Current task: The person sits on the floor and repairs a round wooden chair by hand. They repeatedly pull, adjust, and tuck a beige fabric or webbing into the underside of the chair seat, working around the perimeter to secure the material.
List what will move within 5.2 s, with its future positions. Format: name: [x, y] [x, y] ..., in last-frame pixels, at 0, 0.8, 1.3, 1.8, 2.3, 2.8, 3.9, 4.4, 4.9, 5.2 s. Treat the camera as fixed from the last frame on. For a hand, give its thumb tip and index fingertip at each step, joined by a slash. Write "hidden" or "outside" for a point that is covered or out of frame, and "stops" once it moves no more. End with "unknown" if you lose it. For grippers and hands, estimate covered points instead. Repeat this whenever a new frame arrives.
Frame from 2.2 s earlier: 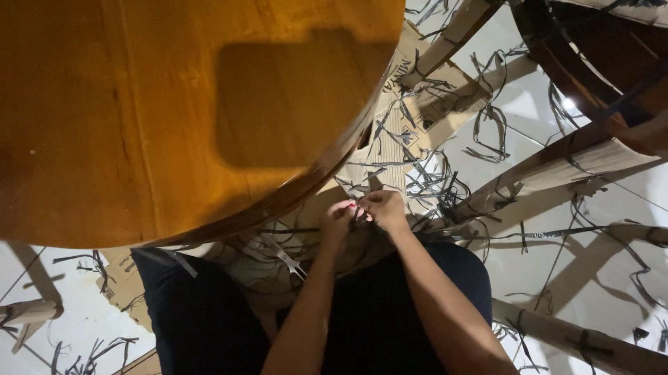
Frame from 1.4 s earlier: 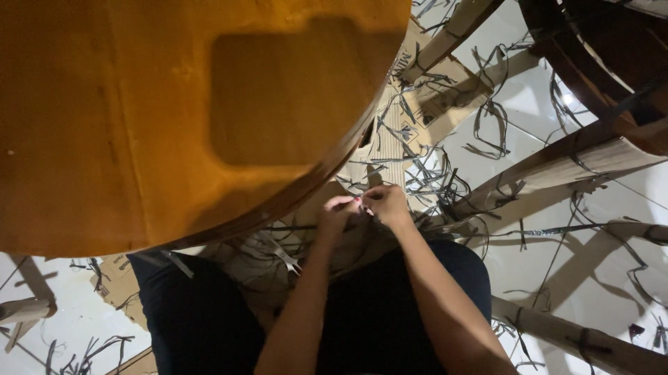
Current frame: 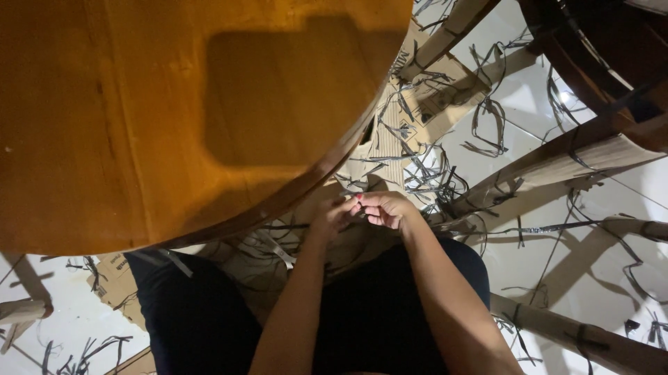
metal scissors: [280, 253] [280, 253] [280, 253] [280, 253] [280, 253] [280, 253] [280, 253] [280, 253] [291, 275] [306, 262]
black plastic twine strip: [359, 204] [356, 198] [358, 199] [359, 198] [359, 198] [358, 197] [367, 198] [366, 193] hidden hidden
left hand: [357, 200]/[350, 201] [355, 200]/[348, 194] [357, 194]/[355, 192] [359, 196]/[352, 192] [358, 195]/[353, 192] [362, 195]/[356, 196] [331, 214]/[323, 206] [266, 266]/[264, 253] [221, 271]/[206, 263] [227, 273]/[223, 266]
right hand: [355, 198]/[358, 197] [357, 197]/[361, 194] [363, 190]/[364, 192] [360, 196]/[364, 189] [357, 191]/[362, 187] [365, 196]/[368, 189] [367, 193]/[367, 195] [371, 197]/[373, 195] [300, 274]/[299, 250] [292, 262]/[292, 242]

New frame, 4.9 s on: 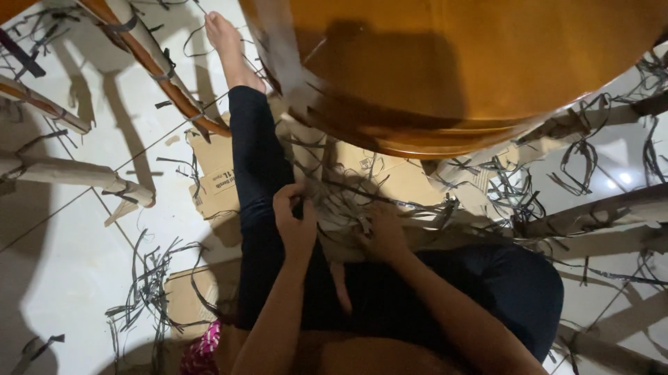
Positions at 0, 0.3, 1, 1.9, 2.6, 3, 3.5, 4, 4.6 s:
metal scissors: [362, 224] [375, 219] [402, 208] [395, 198] hidden hidden hidden hidden hidden
black plastic twine strip: [300, 202] [302, 208] [344, 210] [378, 223] [408, 227] [453, 231] [448, 250] [459, 241] [464, 243]
left hand: [306, 200]/[298, 188] [309, 205]/[310, 196] [347, 223]/[345, 220] [381, 224]/[379, 222] [395, 225]/[385, 183] [446, 236]/[455, 219] [473, 262]/[472, 239] [462, 242]/[467, 231] [463, 238]/[468, 231]
right hand: [358, 233]/[362, 212] [358, 218]/[359, 203] [419, 225]/[422, 225] [385, 219]/[384, 207] [408, 228]/[411, 232] [426, 251]/[433, 263] [444, 247]/[448, 267] [437, 255]/[433, 256] [466, 237]/[465, 233]

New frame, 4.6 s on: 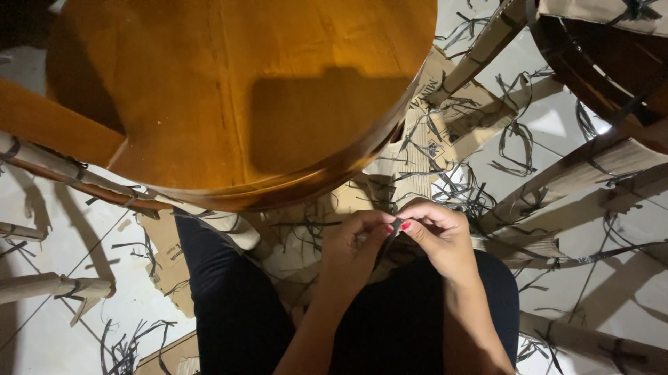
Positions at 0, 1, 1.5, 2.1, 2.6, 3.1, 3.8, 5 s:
left hand: [390, 223]/[393, 215] [384, 221]/[389, 216] [387, 221]/[387, 215] [385, 229]/[383, 217] [387, 225]/[384, 213] [379, 219]/[378, 209] [379, 220]/[381, 212] [385, 218]/[382, 212]

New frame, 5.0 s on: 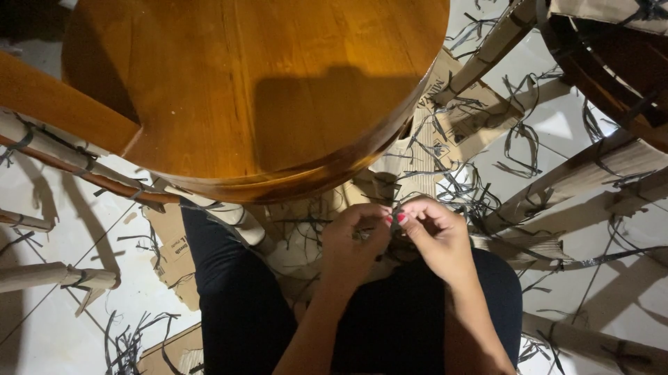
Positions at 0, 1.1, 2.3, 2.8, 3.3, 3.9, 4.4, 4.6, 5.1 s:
black plastic twine strip: [396, 219] [412, 208] [393, 214] [379, 194] [389, 214] [366, 220] [364, 219] [353, 229] [372, 223]
left hand: [390, 217]/[387, 211] [400, 247]/[392, 234] [384, 212]/[381, 210] [345, 203]/[346, 198] [390, 232]/[379, 232] [343, 214]/[344, 234] [365, 241]/[367, 221] [365, 247]/[347, 208] [338, 247]/[340, 230]
right hand: [396, 218]/[397, 215] [447, 187]/[444, 187] [400, 218]/[401, 216] [417, 194]/[415, 195] [424, 186]/[425, 200] [385, 221]/[384, 233] [362, 217]/[357, 212] [350, 222]/[355, 231] [378, 196]/[368, 201]

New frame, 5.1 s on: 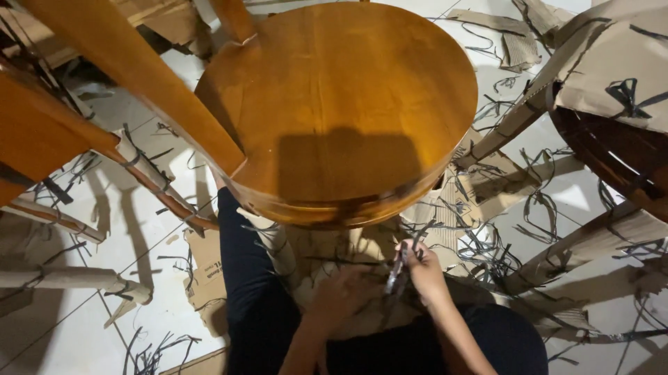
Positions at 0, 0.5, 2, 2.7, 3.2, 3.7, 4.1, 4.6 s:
round wooden chair: [336, 106] [336, 106] [354, 134] [400, 106] [356, 119] [334, 113] [330, 139] [329, 144]
left hand: [368, 288]/[370, 272] [293, 273]/[262, 267] [276, 239]/[249, 225] [280, 189]/[272, 173] [204, 196]/[173, 186] [315, 286]/[318, 266] [341, 279]/[327, 275] [326, 325]/[311, 310]
right hand: [406, 245]/[396, 249] [410, 223]/[446, 195] [404, 264]/[419, 257] [397, 263]/[403, 251] [333, 260]/[350, 247] [308, 263]/[318, 261] [410, 226]/[413, 216] [408, 206]/[422, 194]

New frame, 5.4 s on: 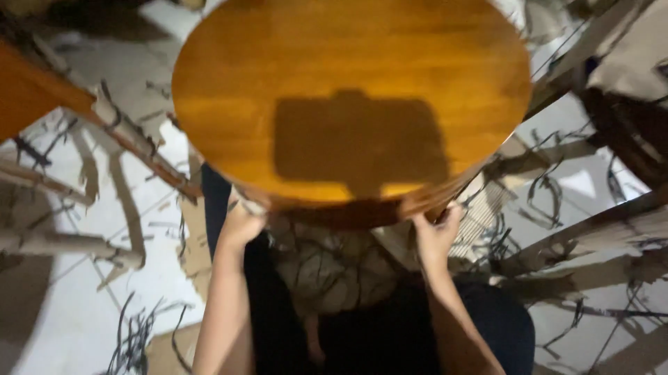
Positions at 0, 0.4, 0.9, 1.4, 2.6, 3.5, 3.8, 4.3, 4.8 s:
round wooden chair: [353, 94] [362, 184] [364, 216] stops
black plastic twine strip: hidden hidden [341, 281] [359, 290] [406, 288] [402, 277] [415, 284] [504, 286] [463, 278]
left hand: [290, 198]/[266, 168] [310, 255]/[264, 227] [323, 306]/[309, 281] [354, 307]/[354, 292] [379, 344]/[388, 344] [376, 325]/[374, 312] [390, 328]/[393, 319] [423, 307]/[432, 298] [427, 305]/[438, 285]
right hand: [412, 208]/[440, 204] [415, 267]/[448, 258] [362, 297]/[359, 270] [375, 293]/[373, 285] [412, 285]/[414, 281] [412, 293]/[423, 287] [418, 291]/[431, 298] [508, 291]/[506, 287] [487, 285]/[488, 279]

